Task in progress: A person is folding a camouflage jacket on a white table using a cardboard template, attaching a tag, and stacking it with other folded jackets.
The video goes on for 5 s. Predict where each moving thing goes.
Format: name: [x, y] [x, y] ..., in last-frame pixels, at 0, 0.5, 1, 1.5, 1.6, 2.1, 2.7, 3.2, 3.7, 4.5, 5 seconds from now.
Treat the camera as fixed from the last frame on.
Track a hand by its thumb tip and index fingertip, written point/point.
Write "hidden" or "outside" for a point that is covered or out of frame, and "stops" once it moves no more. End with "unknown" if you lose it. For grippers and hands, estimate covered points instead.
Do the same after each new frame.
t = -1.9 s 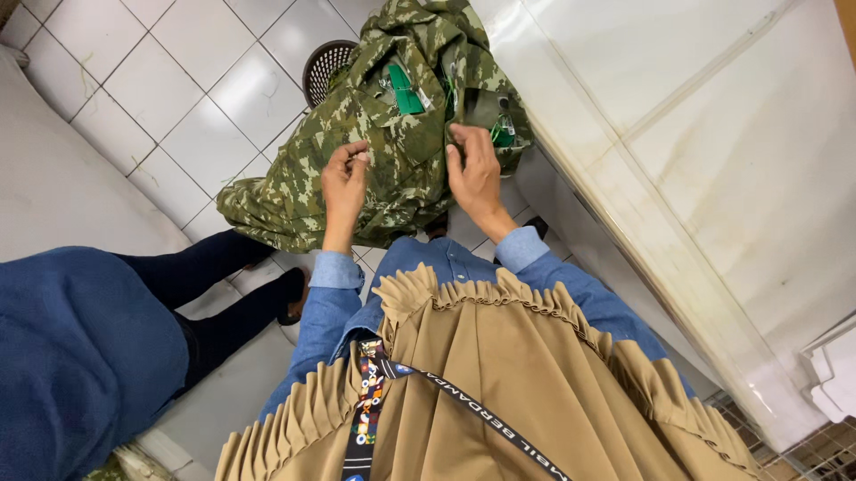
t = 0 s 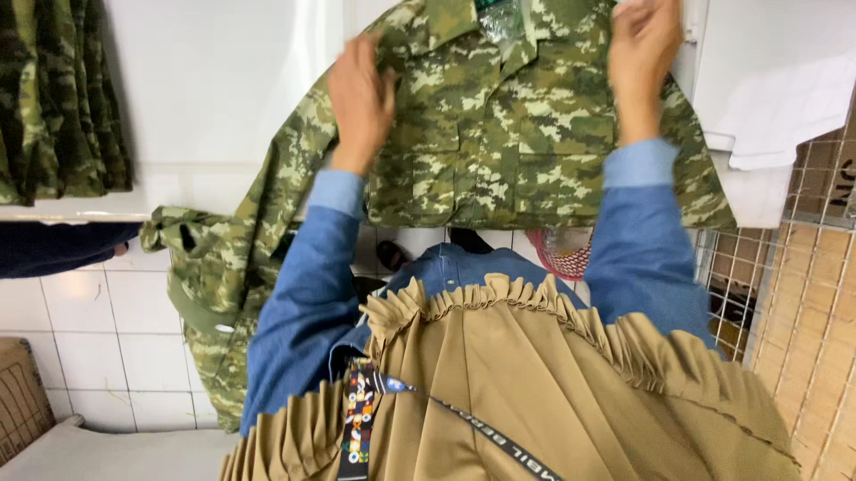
green camouflage jacket: [495, 114] [485, 125] [494, 126] [511, 132] [508, 132] [489, 147] [512, 165] [506, 132] [409, 132] [435, 117] [455, 134]
left hand: [389, 74]/[380, 51] [464, 111]/[462, 78] [461, 103]/[456, 70] [515, 96]/[528, 82] [515, 89]/[513, 98] [383, 220]/[379, 225] [571, 92]/[595, 82] [484, 72]/[516, 51] [346, 65]/[365, 26] [371, 29]/[384, 6] [448, 134]/[466, 91]

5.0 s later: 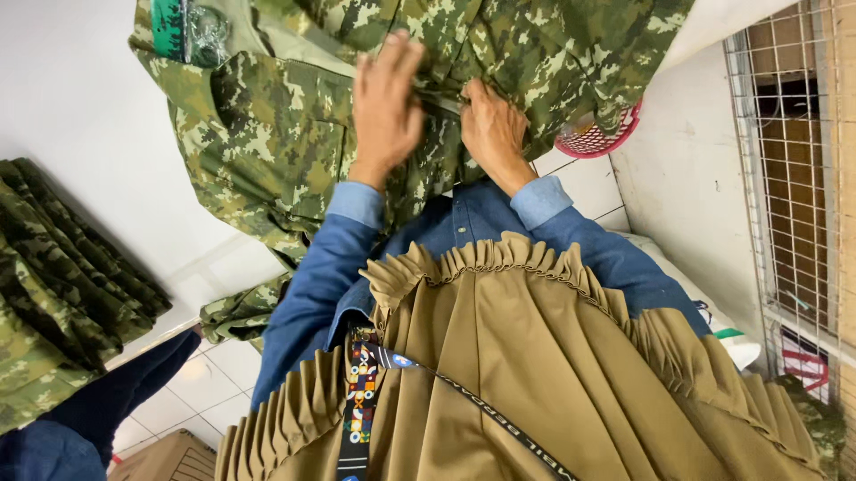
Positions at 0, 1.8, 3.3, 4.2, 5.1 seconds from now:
left hand: [400, 91]/[393, 36] [462, 90]/[455, 60] [442, 88]/[453, 73] [600, 118]/[601, 110] [584, 134]/[577, 125]
right hand: [468, 112]/[469, 105] [590, 49]/[613, 40] [602, 115]/[598, 125] [531, 155]/[551, 120] [579, 146]/[573, 156]

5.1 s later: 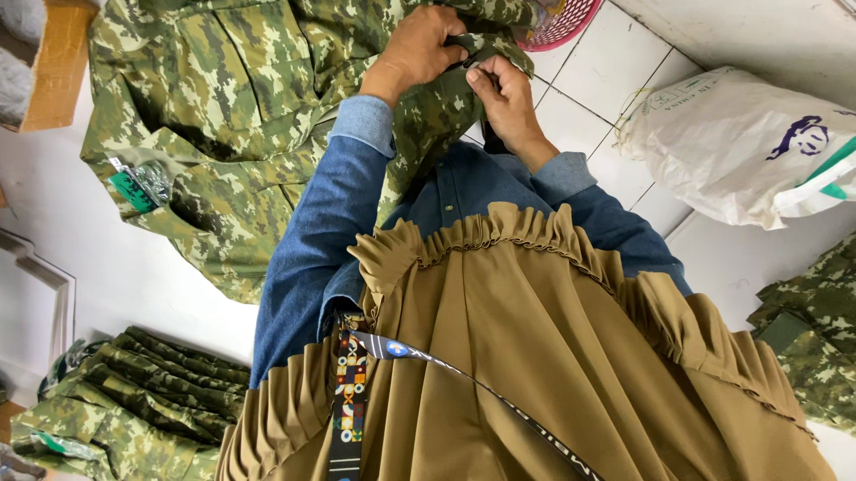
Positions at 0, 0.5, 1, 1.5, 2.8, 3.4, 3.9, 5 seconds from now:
green camouflage jacket: [294, 127] [288, 125] [289, 123] [283, 120] [318, 138] [324, 133] [313, 143] [289, 142]
left hand: [478, 52]/[463, 49] [475, 63]/[464, 56] [465, 58]/[470, 58] [455, 71]/[464, 73] [463, 91]/[457, 105] [294, 148]/[297, 162] [301, 153]/[310, 161] [290, 139]/[301, 152]
right hand: [468, 73]/[473, 85] [464, 76]/[470, 86] [466, 77]/[467, 69] [483, 83]/[492, 76] [471, 104]/[476, 105] [486, 99]/[492, 113] [418, 150]/[421, 78] [360, 142]/[374, 133]

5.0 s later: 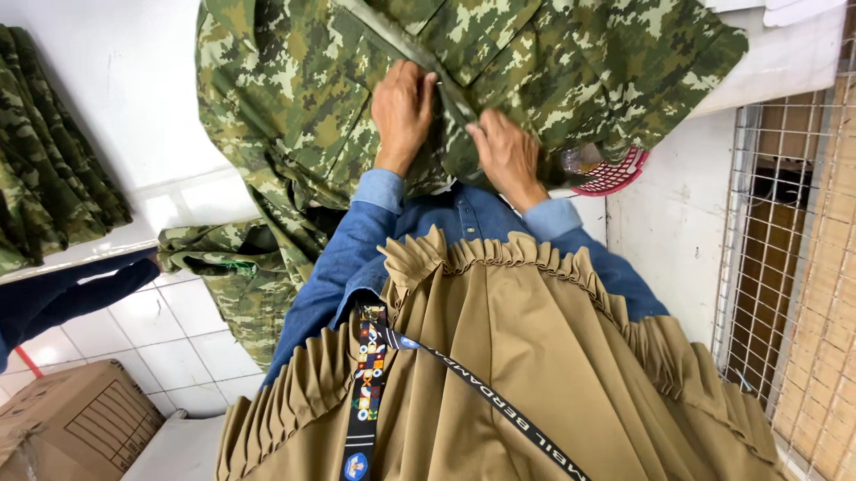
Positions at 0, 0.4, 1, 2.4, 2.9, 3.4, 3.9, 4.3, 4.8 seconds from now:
green camouflage jacket: [421, 67] [424, 74] [384, 74] [437, 58] [449, 54] [443, 58] [438, 84] [459, 101] [447, 71]
left hand: [430, 67]/[423, 84] outside [342, 87]/[318, 52] [442, 49]/[422, 4] [437, 51]/[433, 11] [449, 106]/[450, 70] [321, 123]/[280, 115] [295, 132]/[273, 130] unknown
right hand: [467, 126]/[482, 131] [482, 147]/[498, 162] [334, 96]/[326, 33] [437, 22]/outside [551, 153]/[569, 144] [566, 180]/[549, 175] outside outside unknown

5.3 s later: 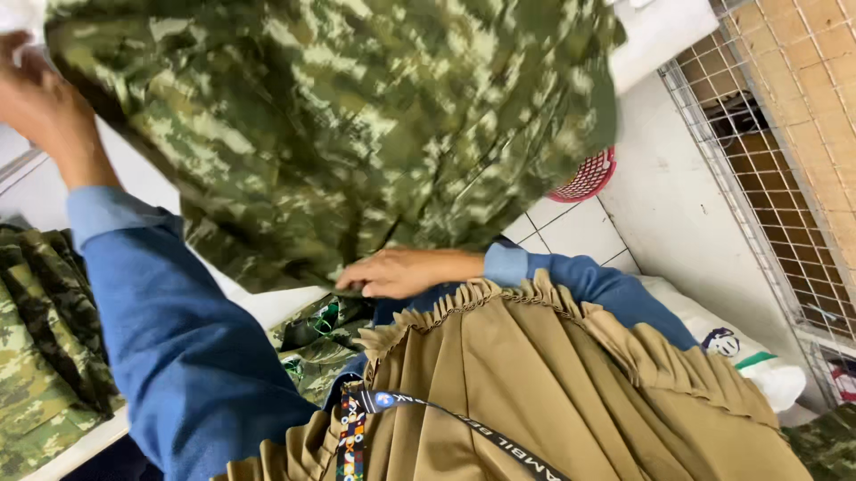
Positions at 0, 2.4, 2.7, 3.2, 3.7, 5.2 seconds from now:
green camouflage jacket: [374, 127] [391, 131] [376, 143] [359, 138] [353, 125] [317, 127]
right hand: [356, 298]/[342, 287] [790, 191]/[795, 203] [585, 7]/[585, 1] unknown

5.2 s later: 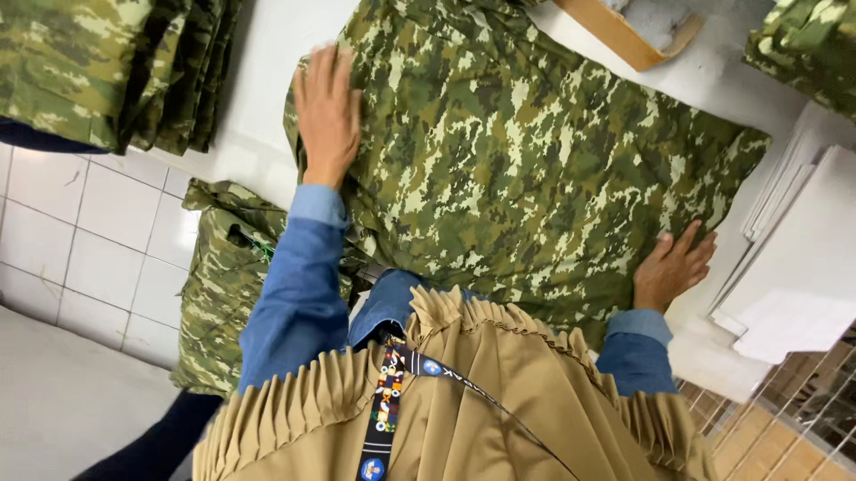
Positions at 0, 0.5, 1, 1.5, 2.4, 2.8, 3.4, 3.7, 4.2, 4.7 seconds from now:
green camouflage jacket: [502, 167] [524, 172] [501, 171] stops
white cardboard template: [802, 261] [802, 261] [802, 261] outside [778, 260] [680, 209] [428, 171] [415, 136] [397, 130] [393, 136]
left hand: [354, 103]/[335, 62] [386, 63]/[365, 21] [590, 246]/[588, 220] [727, 338]/[720, 312] [664, 289]/[651, 272] [593, 253]/[568, 255] [305, 146]/[331, 148] [317, 188]/[285, 165] [289, 168]/[265, 148] [335, 149]/[300, 114]
right hand: [675, 242]/[706, 229] [705, 248]/[730, 222] [741, 278]/[809, 271] [794, 290]/[800, 321] [757, 242]/[781, 233] [748, 254]/[763, 252] [516, 198]/[525, 175] [500, 163]/[515, 149] [487, 160]/[501, 151] [469, 189]/[504, 176]

